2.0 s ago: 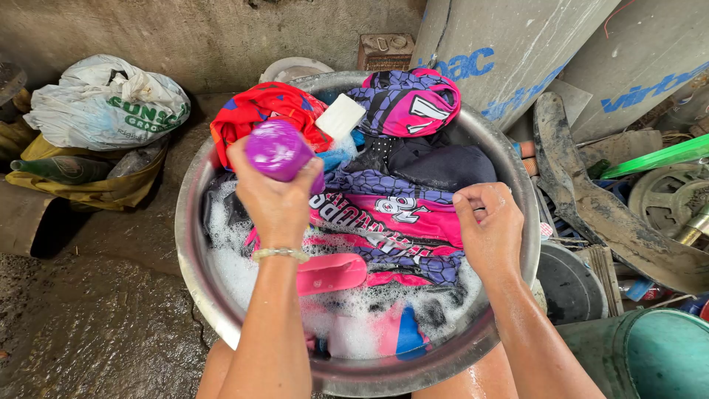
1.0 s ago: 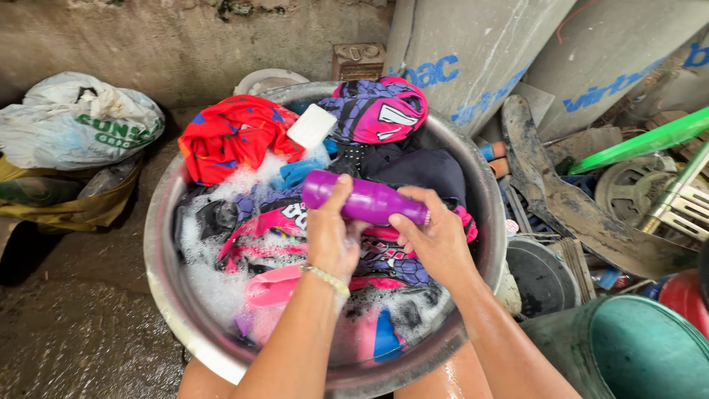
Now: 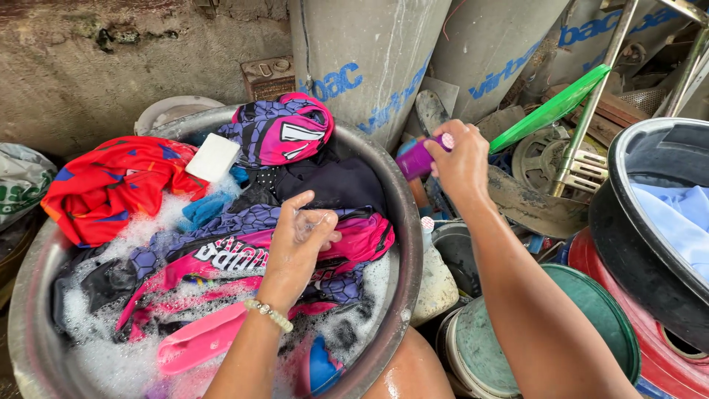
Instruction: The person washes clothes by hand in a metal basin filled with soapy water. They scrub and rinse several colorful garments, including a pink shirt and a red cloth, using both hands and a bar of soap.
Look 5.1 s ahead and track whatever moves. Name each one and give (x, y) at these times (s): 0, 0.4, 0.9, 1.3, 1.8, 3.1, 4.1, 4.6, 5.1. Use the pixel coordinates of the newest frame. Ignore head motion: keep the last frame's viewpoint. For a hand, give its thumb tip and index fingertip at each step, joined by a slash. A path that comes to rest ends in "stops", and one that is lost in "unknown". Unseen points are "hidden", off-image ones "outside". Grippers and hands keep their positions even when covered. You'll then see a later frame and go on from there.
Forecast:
purple plastic bottle: (421, 157) (385, 139) (369, 130) stops
pink and purple Warriors 18 jersey: (253, 260) (253, 260) (253, 260) (300, 256) (309, 243) (309, 242) (282, 268) (298, 240) (282, 210)
left hand: (328, 219)/(313, 199) (329, 220)/(305, 189) (255, 210)/(250, 201) (263, 234)/(262, 234) (223, 203)/(236, 206) (247, 242)/(227, 247) (252, 225)/(249, 221) (209, 230)/(187, 240) (182, 211)/(171, 209)
right hand: (426, 146)/(434, 139) (383, 136)/(386, 123) (376, 130)/(384, 107) (288, 225)/(294, 211) (289, 197)/(283, 207) (277, 177)/(259, 200) (245, 220)/(239, 234) (270, 233)/(315, 248) (275, 196)/(273, 206)

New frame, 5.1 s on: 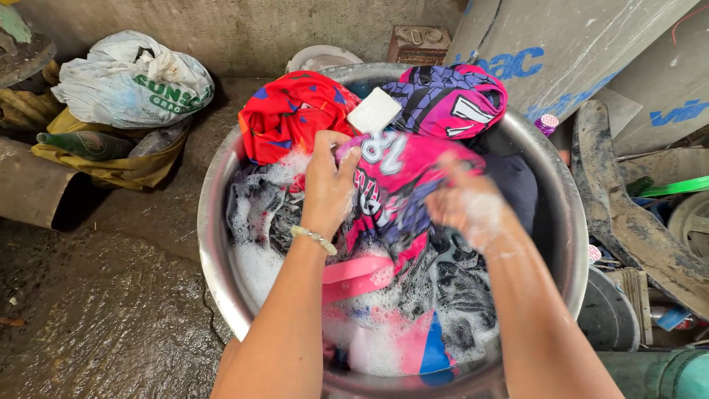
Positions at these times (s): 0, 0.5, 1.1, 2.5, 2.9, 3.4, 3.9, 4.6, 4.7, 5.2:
pink and purple Warriors 18 jersey: (393, 183) (408, 207) (396, 241) (403, 203) (407, 206) (393, 222) (400, 245) (410, 194) (412, 198) (400, 263)
left hand: (355, 157)/(344, 153) (389, 205)/(369, 186) (415, 180)/(403, 193) (377, 181)/(367, 199) (386, 197)/(368, 183) (400, 154)/(389, 178) (424, 177)/(415, 185) (391, 182)/(373, 162) (416, 185)/(405, 168) (436, 182)/(434, 181)
right hand: (443, 171)/(433, 179) (435, 165)/(425, 168) (415, 193)/(393, 193) (462, 148)/(432, 146) (451, 154)/(435, 147) (412, 194)/(395, 191) (417, 181)/(392, 185) (502, 137)/(425, 135) (483, 136)/(440, 144) (429, 176)/(393, 185)

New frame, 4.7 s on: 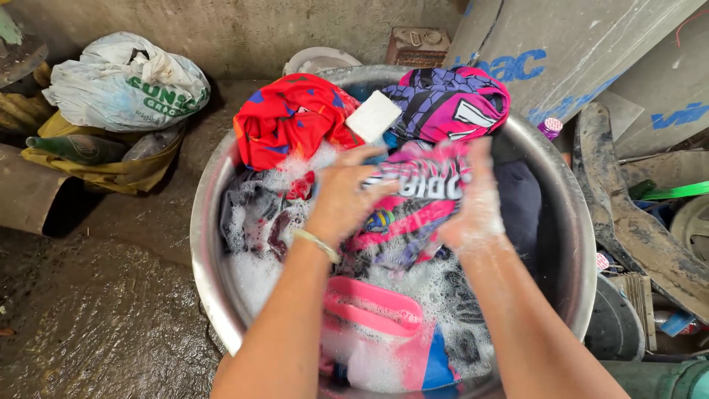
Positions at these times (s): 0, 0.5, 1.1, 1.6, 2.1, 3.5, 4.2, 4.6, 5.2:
pink and purple Warriors 18 jersey: (412, 202) (400, 269) (393, 207) (382, 225) (404, 220) (388, 240) (412, 217) (424, 215) (357, 237)
left hand: (417, 189)/(405, 170) (437, 186)/(436, 184) (394, 165)/(374, 179) (486, 210)/(491, 198) (403, 171)/(406, 162) (492, 234)/(490, 204) (360, 150)/(365, 184) (405, 195)/(392, 180) (449, 180)/(437, 187)
right hand: (487, 137)/(441, 146) (430, 179)/(392, 187) (436, 139)/(396, 152) (427, 171)/(408, 178) (449, 148)/(417, 154) (435, 181)/(425, 182) (480, 129)/(432, 135) (515, 135)/(491, 131) (412, 186)/(410, 192)

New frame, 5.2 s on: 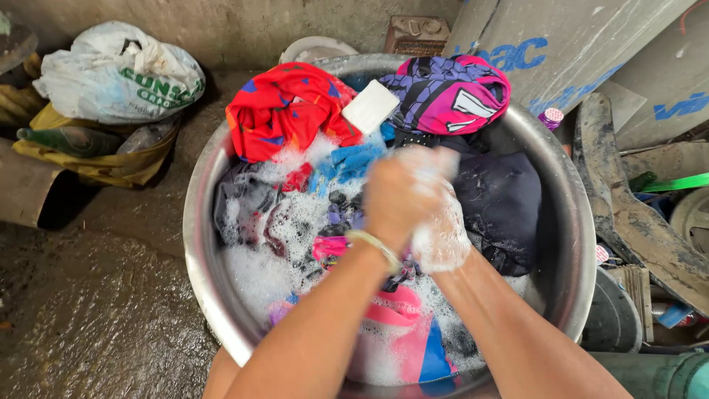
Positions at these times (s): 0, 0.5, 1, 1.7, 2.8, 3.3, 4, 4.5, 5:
pink and purple Warriors 18 jersey: (352, 235) (397, 245) (370, 237) (392, 246) (405, 186) (408, 204) (399, 229) (403, 203) (394, 216)
left hand: (446, 176)/(433, 184) (410, 161)/(387, 173) (442, 177)/(434, 173) (421, 160)/(403, 159) (357, 137)/(340, 147) (391, 175)/(379, 169) (417, 154)/(411, 172) (372, 154)/(353, 153) (490, 205)/(477, 195)
right hand: (408, 183)/(406, 188) (394, 210)/(406, 155) (440, 171)/(425, 169) (383, 211)/(397, 203) (482, 138)/(444, 134) (495, 131)/(439, 127) (423, 184)/(406, 175) (455, 130)/(429, 135) (431, 173)/(420, 176)

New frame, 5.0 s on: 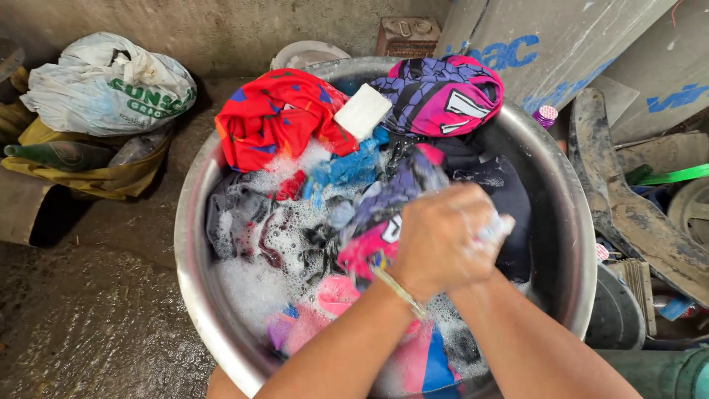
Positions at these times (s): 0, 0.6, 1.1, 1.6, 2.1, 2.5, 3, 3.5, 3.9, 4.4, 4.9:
pink and purple Warriors 18 jersey: (388, 216) (406, 195) (401, 193) (447, 161) (458, 199) (454, 201) (452, 208) (443, 207) (451, 208) (443, 211) (451, 223)
pink scrub brush: (349, 297) (349, 297) (349, 297) (349, 297) (349, 297) (410, 347) (464, 377) (422, 220) (603, 210) (368, 181) (457, 220)
left hand: (486, 202)/(472, 192) (387, 142)/(371, 147) (349, 142)/(346, 149) (379, 192)/(371, 179) (295, 146)/(287, 153) (394, 321)/(389, 297) (397, 325)/(392, 310) (388, 217)/(373, 200) (471, 188)/(480, 165) (365, 181)/(354, 176) (428, 208)/(439, 189)
right hand: (424, 170)/(413, 173) (504, 115)/(420, 128) (525, 106)/(423, 107) (608, 123)/(509, 73) (546, 131)/(534, 141) (540, 138)/(513, 142) (540, 140)/(508, 145) (557, 132)/(519, 135) (511, 144)/(487, 153) (556, 171)/(520, 182) (568, 186)/(532, 191)

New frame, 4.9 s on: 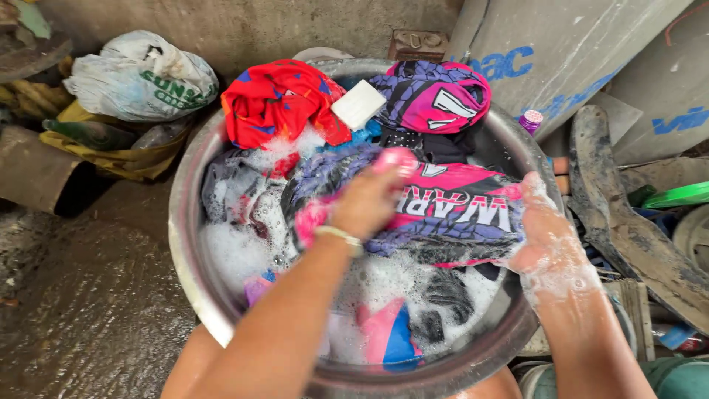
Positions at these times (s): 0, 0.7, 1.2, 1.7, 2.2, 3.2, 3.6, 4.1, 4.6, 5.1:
pink and purple Warriors 18 jersey: (427, 211) (411, 209) (381, 219) (378, 219) (418, 227) (361, 241) (373, 230) (350, 187) (312, 132) (345, 238)
pink scrub brush: (393, 168) (342, 147) (484, 178) (501, 188) (388, 168) (379, 209) (354, 192) (344, 45) (281, 103) (252, 131)
left hand: (403, 192)/(413, 175) (358, 173)/(352, 166) (485, 206)/(485, 182) (507, 218)/(492, 204) (408, 200)/(399, 190) (399, 224)/(393, 219) (395, 238)/(370, 210) (342, 82)/(357, 82) outside (297, 155)/(283, 143)
right hand: (532, 177)/(503, 183) (527, 185)/(498, 195) (512, 198)/(490, 192) (498, 202)/(485, 200) (503, 197)/(471, 196) (382, 297)/(393, 287) (345, 339)/(352, 308) (391, 187)/(377, 185) (507, 127)/(490, 116) (477, 190)/(454, 193)

